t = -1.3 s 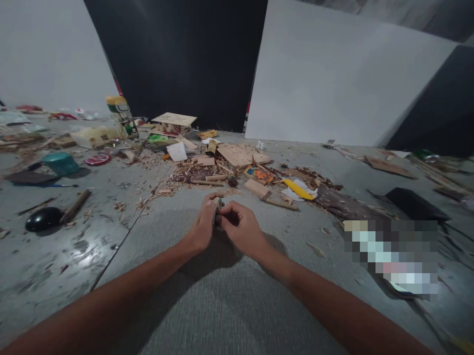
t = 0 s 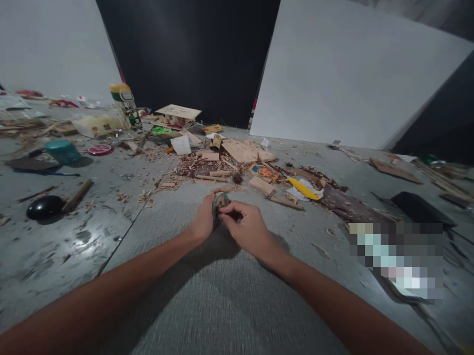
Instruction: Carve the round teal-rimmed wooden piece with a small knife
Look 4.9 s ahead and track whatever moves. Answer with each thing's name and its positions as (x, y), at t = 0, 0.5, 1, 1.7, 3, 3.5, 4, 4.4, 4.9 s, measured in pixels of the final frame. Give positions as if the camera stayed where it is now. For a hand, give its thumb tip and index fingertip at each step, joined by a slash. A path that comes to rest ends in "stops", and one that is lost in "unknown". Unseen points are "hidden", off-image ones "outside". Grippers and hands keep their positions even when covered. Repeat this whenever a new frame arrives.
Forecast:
small carving knife: (219, 209) (218, 213) (224, 211) (235, 195) (237, 199) (241, 198) (235, 200) (229, 201) (229, 204)
left hand: (216, 194)/(224, 195) (218, 194)/(223, 196) (218, 191)/(220, 200) (217, 192)/(234, 200) (218, 192)/(236, 201) (218, 192)/(239, 201) (218, 193)/(236, 203) (223, 193)/(235, 200) (224, 192)/(234, 197)
right hand: (224, 217)/(217, 218) (226, 217)/(217, 218) (230, 217)/(217, 220) (239, 196)/(237, 193) (243, 200)/(242, 198) (243, 198)/(240, 187) (237, 201)/(233, 199) (234, 209)/(228, 206) (232, 211)/(226, 212)

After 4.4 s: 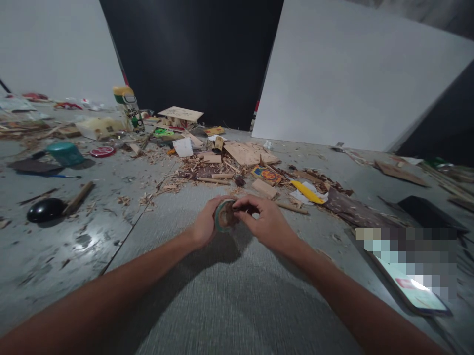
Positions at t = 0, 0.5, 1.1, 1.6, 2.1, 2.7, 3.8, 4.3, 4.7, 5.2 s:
small carving knife: (233, 205) (232, 208) (232, 209) (230, 209) (230, 210) (231, 212) (233, 208) (230, 215) (234, 211) (241, 199)
left hand: (226, 196)/(238, 204) (227, 195)/(237, 201) (230, 198)/(239, 203) (227, 196)/(237, 202) (229, 199)/(239, 203) (233, 206)/(238, 205) (227, 197)/(233, 207) (219, 193)/(228, 204) (217, 195)/(225, 198) (214, 194)/(236, 201)
right hand: (237, 213)/(232, 210) (236, 215)/(229, 216) (234, 216)/(229, 219) (235, 217)/(231, 215) (236, 217)/(232, 219) (237, 221)/(229, 223) (239, 213)/(233, 215) (234, 216)/(232, 218) (233, 217)/(233, 218) (241, 205)/(241, 202)

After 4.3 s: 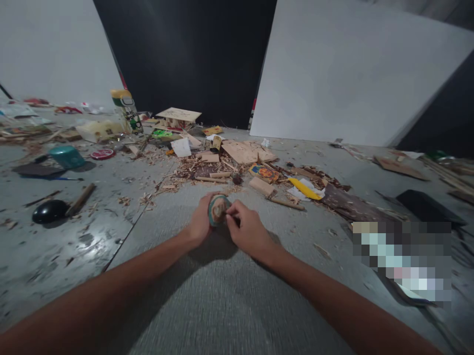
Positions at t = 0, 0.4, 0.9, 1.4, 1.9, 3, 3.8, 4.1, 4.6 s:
small carving knife: (226, 212) (230, 208) (236, 196) (231, 202) (231, 200) (225, 203) (229, 201) (226, 204) (227, 206)
left hand: (215, 192)/(224, 201) (213, 194)/(222, 196) (210, 192)/(232, 199) (215, 195)/(229, 208) (216, 196)/(233, 210) (220, 195)/(230, 211) (216, 193)/(229, 207) (222, 195)/(229, 203) (222, 196)/(231, 199)
right hand: (230, 214)/(228, 215) (229, 215)/(229, 215) (236, 202)/(236, 199) (235, 203)/(231, 208) (235, 202)/(234, 208) (230, 205)/(227, 208) (230, 205)/(228, 203) (229, 209)/(227, 210) (228, 209)/(230, 214)

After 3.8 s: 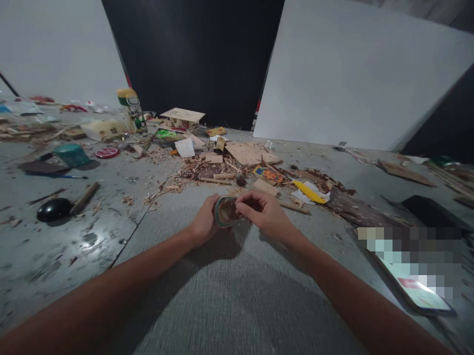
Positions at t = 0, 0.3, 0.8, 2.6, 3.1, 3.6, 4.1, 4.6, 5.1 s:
small carving knife: (236, 203) (232, 206) (233, 208) stops
left hand: (221, 195)/(234, 209) (228, 197)/(234, 205) (228, 198)/(236, 201) (230, 199)/(236, 202) (232, 200)/(238, 202) (230, 199)/(238, 200) stops
right hand: (237, 207)/(234, 205) (235, 211)/(232, 212) (233, 211)/(235, 216) (234, 213)/(237, 216) (233, 210)/(237, 218) (236, 215)/(236, 219) stops

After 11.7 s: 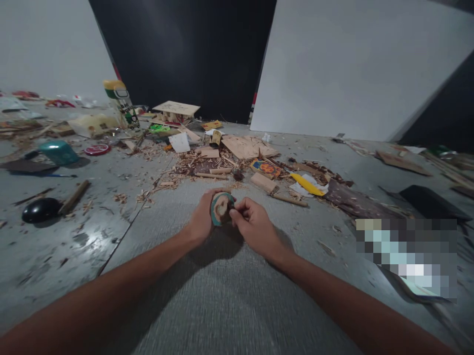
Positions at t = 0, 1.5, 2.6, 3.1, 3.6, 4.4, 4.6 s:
left hand: (214, 189)/(229, 195) (223, 189)/(233, 214) (220, 188)/(225, 220) (220, 191)/(224, 219) (217, 192)/(224, 217) (213, 193)/(228, 210) (212, 193)/(228, 208)
right hand: (231, 210)/(234, 214) (231, 209)/(230, 215) (236, 213)/(225, 217) (237, 209)/(228, 214) (237, 208)/(230, 214) (236, 207)/(228, 211) (236, 205)/(228, 210)

